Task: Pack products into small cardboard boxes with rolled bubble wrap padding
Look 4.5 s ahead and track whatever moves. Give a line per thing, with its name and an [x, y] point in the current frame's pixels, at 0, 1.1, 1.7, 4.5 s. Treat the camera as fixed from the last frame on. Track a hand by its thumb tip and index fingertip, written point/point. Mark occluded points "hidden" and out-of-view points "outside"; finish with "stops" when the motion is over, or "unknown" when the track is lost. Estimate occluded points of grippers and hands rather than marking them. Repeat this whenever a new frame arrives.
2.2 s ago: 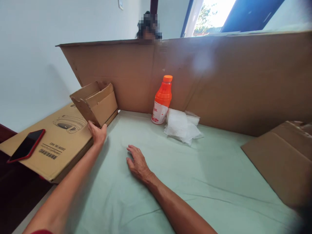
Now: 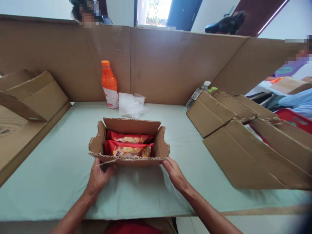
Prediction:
cardboard box with red snack packets: [130, 144] [119, 140] [122, 138] [104, 137]
bubble wrap sheet: [127, 104] [127, 104] [127, 102] [150, 146]
left hand: [114, 163]/[108, 156] [106, 151]/[101, 149] [107, 151]/[102, 146] [104, 178]/[100, 165]
right hand: [161, 157]/[153, 158] [146, 96]/[147, 96] [131, 107]/[132, 106] [152, 165]/[147, 163]

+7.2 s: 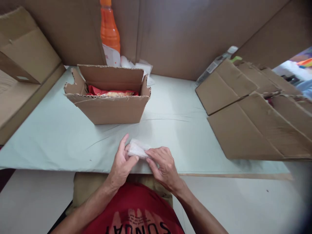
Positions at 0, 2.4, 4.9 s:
left hand: [137, 154]/[128, 135] [88, 122]/[72, 106] unknown
right hand: [148, 159]/[142, 154] [151, 112]/[152, 106] [83, 138]/[82, 135]

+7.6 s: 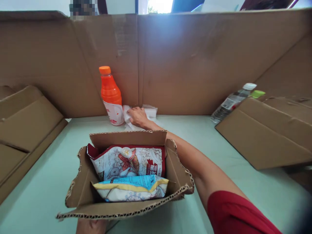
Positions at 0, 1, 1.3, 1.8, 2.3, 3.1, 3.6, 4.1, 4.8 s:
cardboard box with white and blue snack packets: [129, 174] [126, 163] [131, 152] [128, 159] stops
bubble wrap sheet: [130, 116] [186, 152] [186, 152] [182, 159] outside outside [190, 232] outside outside
left hand: [104, 204]/[105, 203] [109, 200]/[100, 180] [114, 197]/[97, 168] [108, 196]/[95, 170] outside/[124, 224] outside outside/[169, 223] outside outside
right hand: [132, 117]/[128, 113] [162, 187]/[160, 168] [166, 180]/[164, 158] [190, 180]/[186, 169] outside outside outside outside outside

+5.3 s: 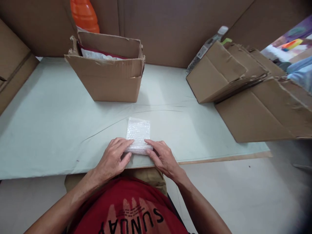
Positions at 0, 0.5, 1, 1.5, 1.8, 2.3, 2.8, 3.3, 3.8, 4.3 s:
cardboard box with white and blue snack packets: [109, 70] [109, 70] [109, 70] [109, 70] [109, 70] [116, 82] [118, 109] [120, 109] [120, 106] [145, 96]
bubble wrap sheet: [138, 136] [136, 132] [135, 148] [135, 148] [145, 142] [152, 140] [186, 89] [106, 102] [110, 107] [135, 98]
left hand: [129, 152]/[135, 143] [132, 142]/[133, 131] [131, 156]/[129, 144] [131, 149]/[128, 141] [107, 103]/[108, 85] [99, 91]/[109, 92] [69, 130]/[79, 125] [71, 128]/[79, 125] [72, 129]/[57, 112] [120, 123]/[111, 103]
right hand: [147, 149]/[142, 141] [143, 147]/[140, 141] [144, 150]/[139, 146] [142, 151]/[142, 148] [151, 142]/[149, 138] [158, 139]/[154, 137] [193, 93]/[196, 87] [116, 100]/[116, 103] [166, 108]/[165, 99] [160, 112]/[162, 112]

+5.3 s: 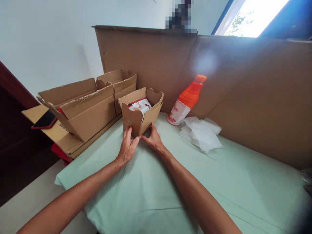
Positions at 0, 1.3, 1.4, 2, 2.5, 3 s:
cardboard box with white and blue snack packets: [141, 112] [134, 105] stops
left hand: [137, 136]/[132, 126] [137, 133]/[136, 125] [138, 134]/[137, 126] [142, 138]/[139, 132] [175, 217]/[176, 195] outside
right hand: [139, 135]/[150, 121] [141, 155]/[142, 144] [145, 163]/[145, 151] [152, 178]/[152, 165] outside outside

